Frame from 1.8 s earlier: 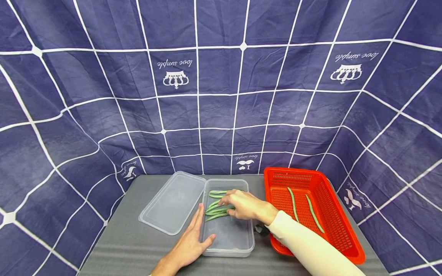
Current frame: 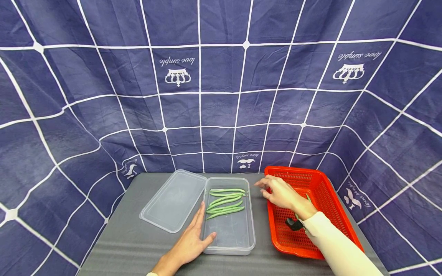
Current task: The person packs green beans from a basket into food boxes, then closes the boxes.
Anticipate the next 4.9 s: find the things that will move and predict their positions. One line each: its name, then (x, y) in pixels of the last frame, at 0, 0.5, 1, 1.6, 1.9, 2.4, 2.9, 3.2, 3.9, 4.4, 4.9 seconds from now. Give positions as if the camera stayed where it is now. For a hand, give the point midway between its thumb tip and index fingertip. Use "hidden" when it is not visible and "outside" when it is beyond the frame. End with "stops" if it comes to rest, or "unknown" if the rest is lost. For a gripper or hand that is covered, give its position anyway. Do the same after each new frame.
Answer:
right hand: (258, 191) (270, 188) (280, 189) (286, 201) (285, 204) (288, 207) (293, 208) (295, 206) (293, 202) (291, 201) (289, 201)

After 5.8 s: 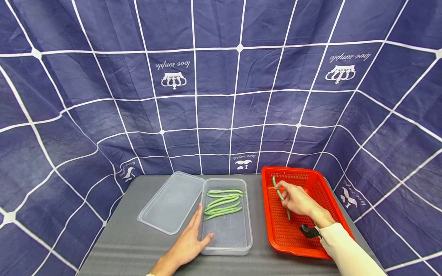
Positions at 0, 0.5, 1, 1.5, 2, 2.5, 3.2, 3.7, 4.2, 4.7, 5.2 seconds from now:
green bean: (282, 198) (278, 195) (274, 193) (267, 192) (260, 193) (249, 194) (233, 198) (226, 203) (222, 207) (221, 210) (220, 211)
right hand: (279, 199) (274, 195) (271, 193) (265, 192) (258, 195) (248, 197) (234, 201) (227, 206) (223, 209) (221, 212) (221, 213)

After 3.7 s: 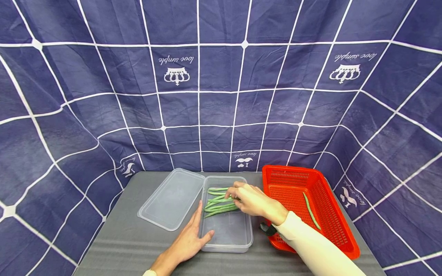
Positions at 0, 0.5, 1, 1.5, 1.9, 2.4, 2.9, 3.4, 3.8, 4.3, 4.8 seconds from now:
green bean: (227, 200) (223, 205) (222, 207) (221, 209) (224, 214) stops
green bean: (310, 211) (310, 211) (310, 211) (310, 211) (310, 211) (310, 211) (310, 211) (310, 211) (310, 211) (310, 211) (319, 212)
right hand: (228, 203) (224, 207) (222, 209) (222, 211) (222, 211) (225, 208) (238, 201) (264, 194) (282, 193) (298, 200) (301, 205)

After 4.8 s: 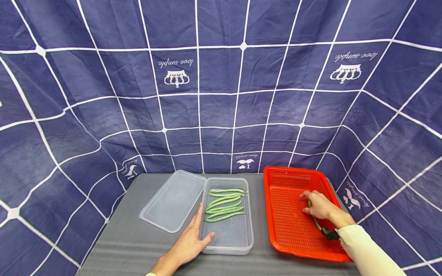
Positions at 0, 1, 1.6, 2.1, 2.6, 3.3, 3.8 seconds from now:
green bean: (313, 215) (308, 214) (306, 209) (299, 204) (294, 202) (284, 198) (279, 196)
right hand: (303, 207) (307, 214) (304, 210) (296, 206) (290, 203) (280, 199) (275, 198)

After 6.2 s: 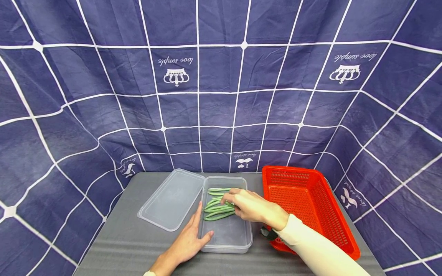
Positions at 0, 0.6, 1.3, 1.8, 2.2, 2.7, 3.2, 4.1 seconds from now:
green bean: (228, 205) (221, 210) (217, 215) (217, 218) (223, 219) stops
left hand: (204, 219) (204, 219) (204, 219) (204, 219) (205, 220) (202, 217) (180, 201) (149, 194)
right hand: (227, 209) (220, 211) (217, 217) (219, 218) (218, 216) (211, 206) (195, 204) (169, 206)

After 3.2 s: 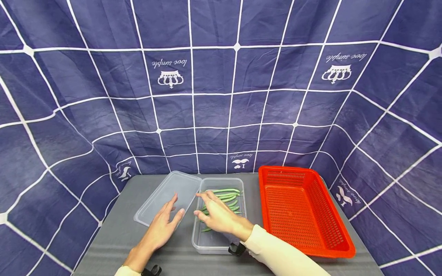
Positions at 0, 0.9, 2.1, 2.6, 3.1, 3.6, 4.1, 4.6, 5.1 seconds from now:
clear plastic lid: (168, 202) (168, 202) (168, 201) (162, 189) (162, 173) (172, 163) (183, 160) (191, 161) (199, 164)
left hand: (176, 204) (145, 197) (145, 202) (136, 195) (133, 185) (143, 177) (154, 174) (161, 176) (170, 177)
right hand: (191, 206) (165, 208) (170, 205) (168, 195) (179, 179) (194, 168) (207, 166) (217, 167) (227, 168)

